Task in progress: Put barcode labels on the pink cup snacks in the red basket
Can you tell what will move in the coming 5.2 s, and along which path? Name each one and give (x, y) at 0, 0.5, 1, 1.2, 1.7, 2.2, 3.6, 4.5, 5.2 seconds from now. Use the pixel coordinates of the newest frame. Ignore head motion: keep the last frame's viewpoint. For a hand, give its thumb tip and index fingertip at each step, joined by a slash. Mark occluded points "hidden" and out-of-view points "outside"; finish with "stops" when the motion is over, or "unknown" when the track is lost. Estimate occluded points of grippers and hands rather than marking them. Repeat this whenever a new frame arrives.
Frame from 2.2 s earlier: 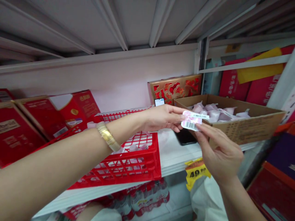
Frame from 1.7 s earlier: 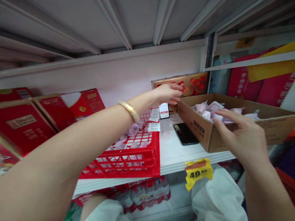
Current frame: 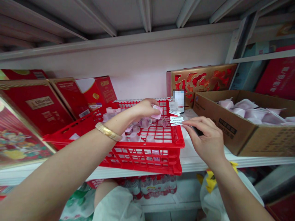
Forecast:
pink cup snack: (157, 112) (168, 109) (177, 117) (181, 121) (181, 126) (179, 127) (178, 127) outside hidden
white barcode label: (177, 123) (188, 120) (210, 127) (210, 129) (191, 124) (186, 123) (186, 122) outside hidden
left hand: (160, 115)/(160, 110) (172, 107)/(172, 109) (182, 115)/(186, 118) (185, 121)/(190, 120) (186, 127)/(191, 124) (185, 125)/(190, 125) (186, 126)/(188, 124) outside (192, 93)/(199, 86)
right hand: (184, 125)/(182, 125) (197, 125)/(196, 124) (215, 134)/(217, 129) (218, 136)/(219, 133) (198, 132)/(200, 129) (196, 135)/(192, 128) (190, 147)/(191, 128) outside (259, 118)/(251, 118)

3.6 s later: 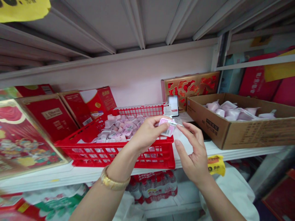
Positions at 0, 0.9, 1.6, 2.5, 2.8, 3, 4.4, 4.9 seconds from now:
pink cup snack: (167, 127) (249, 104) hidden hidden hidden hidden hidden hidden
pink cup snack: hidden hidden hidden (151, 135) (148, 114) (147, 115) (155, 128) (155, 128)
white barcode label: (173, 123) (251, 96) hidden hidden hidden hidden hidden hidden
white barcode label: hidden hidden hidden (168, 124) (169, 124) (168, 124) (167, 123) (159, 123)
left hand: (172, 125)/(174, 124) (254, 100)/(257, 100) (174, 101)/(180, 95) (146, 138)/(155, 136) (146, 114)/(149, 111) (146, 110)/(147, 113) (160, 131)/(162, 127) (159, 126)/(163, 126)
right hand: (176, 142)/(176, 127) (254, 112)/(254, 108) (223, 117)/(219, 117) (180, 126)/(179, 125) (175, 127)/(173, 124) (172, 126)/(170, 125) (173, 126)/(171, 124) (166, 127)/(162, 124)

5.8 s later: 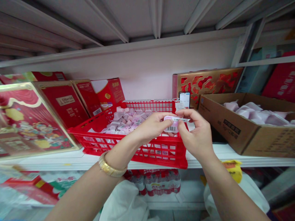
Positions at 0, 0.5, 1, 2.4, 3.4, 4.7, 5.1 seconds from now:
pink cup snack: (171, 125) (171, 125) (198, 121) hidden hidden hidden hidden
white barcode label: (179, 119) (178, 119) (213, 118) hidden hidden hidden hidden
white barcode label: hidden hidden hidden (183, 119) (178, 116) (176, 120) (177, 122)
left hand: (175, 123)/(180, 124) (175, 123)/(180, 124) (194, 123)/(199, 116) unknown
right hand: (180, 122)/(176, 117) (179, 122)/(176, 117) (211, 121)/(208, 117) (189, 122)/(188, 121) (187, 120)/(183, 121) (178, 124)/(175, 118) (178, 126)/(176, 119)

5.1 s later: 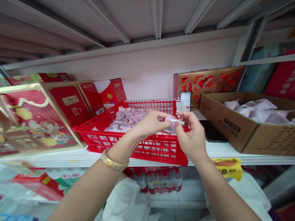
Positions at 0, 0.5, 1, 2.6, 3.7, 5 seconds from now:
red plastic basket: (137, 133) (137, 133) (137, 133) (137, 133) (137, 130) (142, 142)
pink cup snack: (171, 124) (171, 123) (172, 124) outside hidden hidden
white barcode label: (177, 120) (177, 119) (177, 120) outside hidden hidden
right hand: (178, 124)/(176, 118) (178, 124)/(177, 117) (179, 124)/(179, 116) outside (221, 137)/(218, 133) (209, 148)/(208, 144)

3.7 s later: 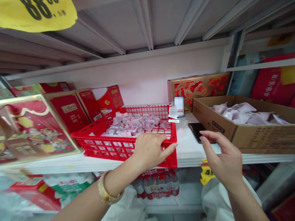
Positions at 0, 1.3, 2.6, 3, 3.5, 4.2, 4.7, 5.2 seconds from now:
red plastic basket: (130, 135) (137, 145) stops
pink cup snack: hidden hidden (151, 132) (151, 134) (151, 137) (148, 138) (149, 138) (152, 136)
white barcode label: (174, 121) (174, 121) (169, 134) (173, 133) (160, 131) (155, 129) (156, 129) (159, 129)
left hand: (174, 144)/(161, 148) (135, 144)/(137, 144) (151, 129)/(156, 127) (156, 135)/(156, 131) (157, 140)/(161, 131) (153, 134)/(160, 131) (153, 134)/(160, 131) (155, 134)/(162, 130)
right hand: (203, 138)/(200, 135) (194, 150)/(192, 146) (175, 133)/(173, 136) (177, 138)/(175, 134) (164, 135)/(160, 133) (160, 139)/(156, 134) (161, 139)/(155, 132) (157, 143)/(156, 129)

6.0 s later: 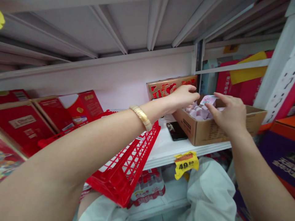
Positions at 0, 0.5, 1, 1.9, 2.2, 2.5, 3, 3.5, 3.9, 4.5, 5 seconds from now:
red plastic basket: (113, 155) (113, 155) (110, 154) (106, 148) stops
pink cup snack: hidden hidden hidden hidden hidden hidden hidden (112, 126) (123, 172) (141, 165) (140, 164)
white barcode label: hidden (137, 140) (137, 140) (141, 143) (148, 149) (148, 150) (150, 152) (151, 151) (162, 148) (153, 156) (147, 157)
left hand: (198, 99)/(200, 94) (135, 141)/(134, 136) (124, 166)/(119, 179) (111, 145)/(113, 151) (112, 139)/(111, 136) (111, 144)/(116, 136) (108, 148)/(112, 143) (113, 129)/(116, 124) (125, 166)/(135, 147) (139, 168)/(143, 144) (141, 171)/(142, 145)
right hand: (206, 104)/(212, 96) (191, 115)/(190, 110) (145, 147)/(143, 143) (147, 146)/(145, 142) (153, 151)/(150, 146) (154, 153)/(151, 148) (156, 155)/(152, 150) (157, 155)/(153, 152) (166, 158)/(165, 153) (159, 165)/(155, 159) (154, 165)/(148, 162)

